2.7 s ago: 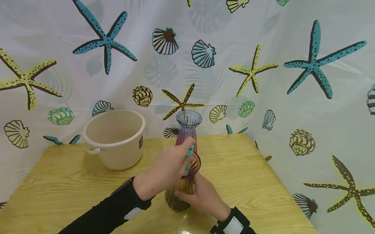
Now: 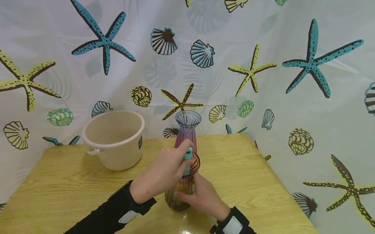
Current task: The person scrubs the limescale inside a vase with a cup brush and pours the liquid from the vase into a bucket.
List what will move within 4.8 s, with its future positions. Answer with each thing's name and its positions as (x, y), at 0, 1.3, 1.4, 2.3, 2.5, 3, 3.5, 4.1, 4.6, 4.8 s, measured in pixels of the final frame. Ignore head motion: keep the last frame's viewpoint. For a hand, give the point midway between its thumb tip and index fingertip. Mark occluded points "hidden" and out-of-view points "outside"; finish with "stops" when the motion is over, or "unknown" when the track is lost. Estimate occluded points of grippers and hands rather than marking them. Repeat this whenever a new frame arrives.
left hand: (194, 155) (188, 153) (189, 153) (190, 148) (188, 149) (188, 150) (194, 154) (188, 152) (188, 153) (192, 156)

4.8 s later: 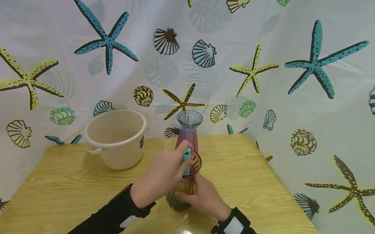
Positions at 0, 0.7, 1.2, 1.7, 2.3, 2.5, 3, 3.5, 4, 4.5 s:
amber ribbed glass vase: (185, 185) (184, 184) (183, 183) (184, 183) (182, 182) (181, 181) (180, 182) (182, 186) (178, 184) (176, 184)
cup brush with turquoise handle: (186, 172) (185, 168) (182, 171) (186, 171) (182, 169) (180, 169) (176, 170) (174, 168) (168, 167) (166, 166)
left hand: (194, 154) (191, 151) (190, 150) (193, 151) (188, 149) (185, 150) (180, 151) (175, 149) (168, 150) (164, 147)
right hand: (183, 174) (183, 174) (183, 175) (183, 174) (179, 174) (177, 173) (176, 175) (178, 178) (175, 177) (174, 178)

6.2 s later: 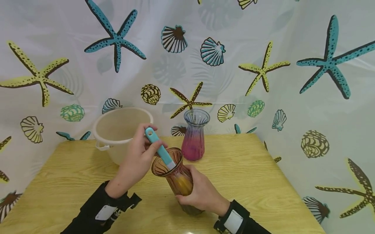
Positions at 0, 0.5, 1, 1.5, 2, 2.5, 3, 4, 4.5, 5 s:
cup brush with turquoise handle: (168, 162) (167, 164) (174, 168) (170, 167) (171, 166) (173, 167) (172, 166) (173, 166) (172, 167) (169, 163)
left hand: (163, 134) (163, 139) (176, 154) (167, 150) (165, 151) (174, 156) (166, 145) (170, 146) (171, 146) (165, 139)

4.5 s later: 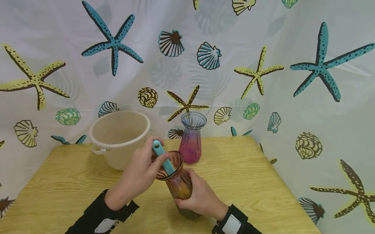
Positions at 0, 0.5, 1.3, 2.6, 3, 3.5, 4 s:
cup brush with turquoise handle: (169, 170) (167, 165) (173, 169) (173, 169) (170, 170) (165, 163) (170, 170)
left hand: (168, 148) (163, 141) (174, 151) (175, 153) (170, 149) (158, 136) (169, 148)

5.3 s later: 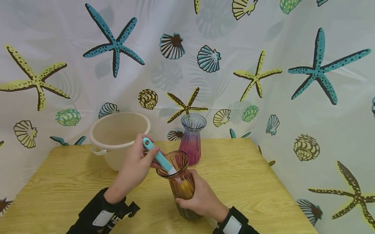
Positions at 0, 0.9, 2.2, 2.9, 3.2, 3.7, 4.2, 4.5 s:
left hand: (159, 144) (171, 152) (174, 155) (160, 144) (151, 138) (163, 146) (173, 152) (166, 147)

